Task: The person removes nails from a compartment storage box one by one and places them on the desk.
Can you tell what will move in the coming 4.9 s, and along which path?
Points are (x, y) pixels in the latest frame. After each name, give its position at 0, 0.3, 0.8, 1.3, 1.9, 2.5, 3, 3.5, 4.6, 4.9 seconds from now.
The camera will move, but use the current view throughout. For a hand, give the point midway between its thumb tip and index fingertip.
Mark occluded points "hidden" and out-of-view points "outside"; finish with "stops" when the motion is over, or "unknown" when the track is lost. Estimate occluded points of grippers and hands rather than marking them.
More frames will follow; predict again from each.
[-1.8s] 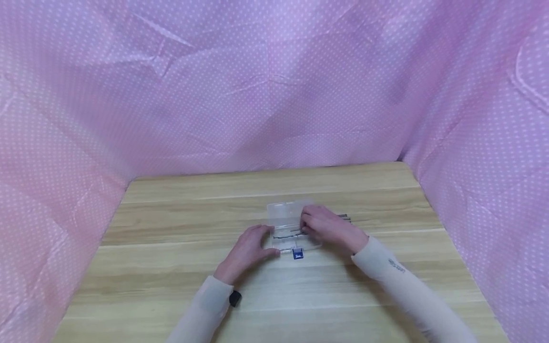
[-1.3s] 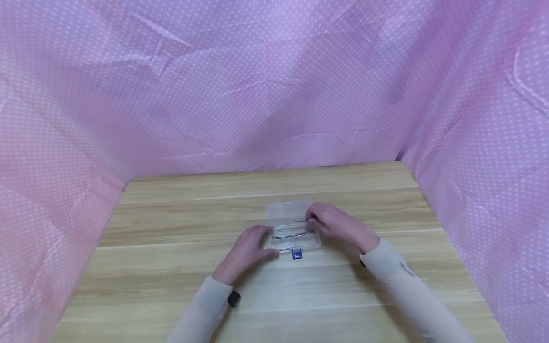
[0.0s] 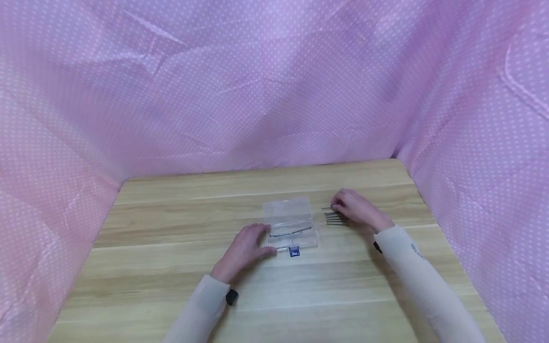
right hand: (331, 208) (333, 208) (332, 207) (325, 210) (310, 223) (304, 230) (302, 232) (301, 232) (306, 230) (305, 227)

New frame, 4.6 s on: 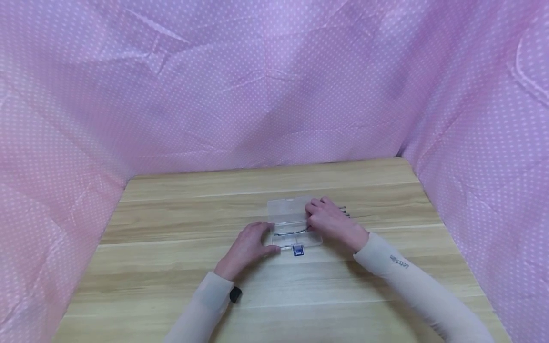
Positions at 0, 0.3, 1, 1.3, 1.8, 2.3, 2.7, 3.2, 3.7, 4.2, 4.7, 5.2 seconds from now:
dark metal nail: (303, 231) (301, 230) (304, 225) (307, 220) (315, 213) (324, 206) (329, 203) (332, 201) (334, 202) stops
right hand: (309, 229) (308, 226) (310, 226) (313, 221) (321, 213) (329, 208) (335, 204) stops

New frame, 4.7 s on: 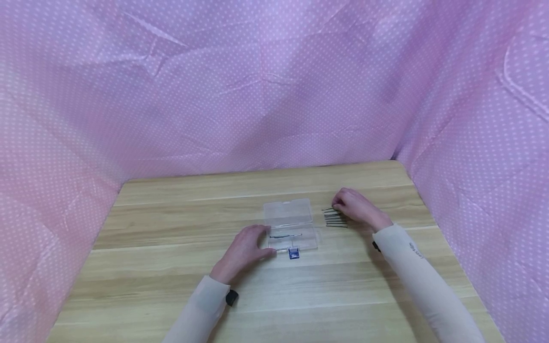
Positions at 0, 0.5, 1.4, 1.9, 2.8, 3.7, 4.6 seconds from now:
right hand: (333, 207) (333, 206) (325, 208) (311, 216) (282, 234) (278, 238) (280, 238)

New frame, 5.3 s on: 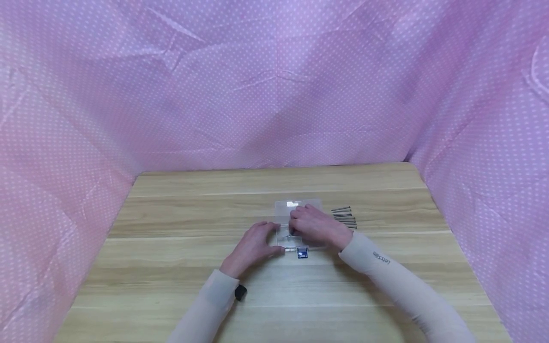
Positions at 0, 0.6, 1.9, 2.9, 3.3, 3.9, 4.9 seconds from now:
dark metal nail: (293, 236) (289, 232) (294, 235) (292, 228) (299, 225) (314, 223) (336, 223)
right hand: (291, 235) (290, 235) (292, 236) (296, 231) (304, 228) (319, 228) (342, 226)

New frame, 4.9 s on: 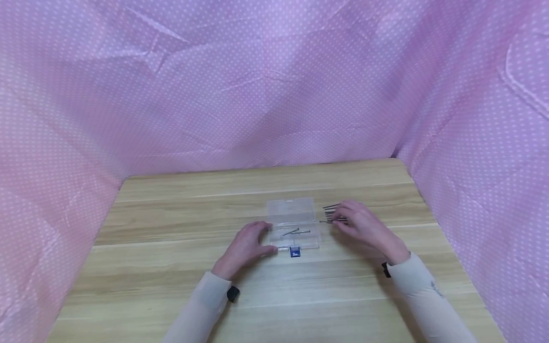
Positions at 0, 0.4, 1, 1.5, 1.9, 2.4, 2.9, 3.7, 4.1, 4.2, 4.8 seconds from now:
right hand: (333, 224) (340, 226) (344, 228) (342, 228) (341, 229) (341, 226) (330, 221) (300, 229) (294, 231) (293, 231) (291, 234)

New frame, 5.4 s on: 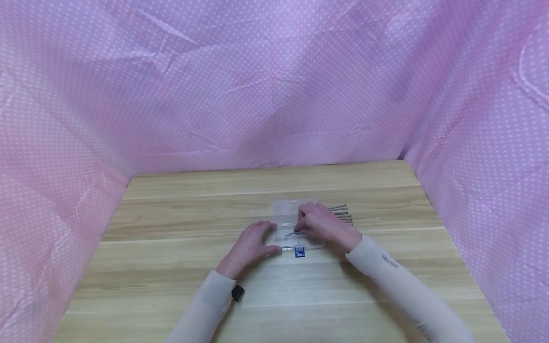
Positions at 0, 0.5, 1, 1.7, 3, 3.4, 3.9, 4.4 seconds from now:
dark metal nail: (293, 233) (293, 235) (294, 237) (298, 233) (317, 225) (330, 221) (340, 226) (343, 228)
right hand: (295, 236) (296, 234) (296, 235) (302, 232) (314, 228) (326, 225) (342, 228) (349, 231)

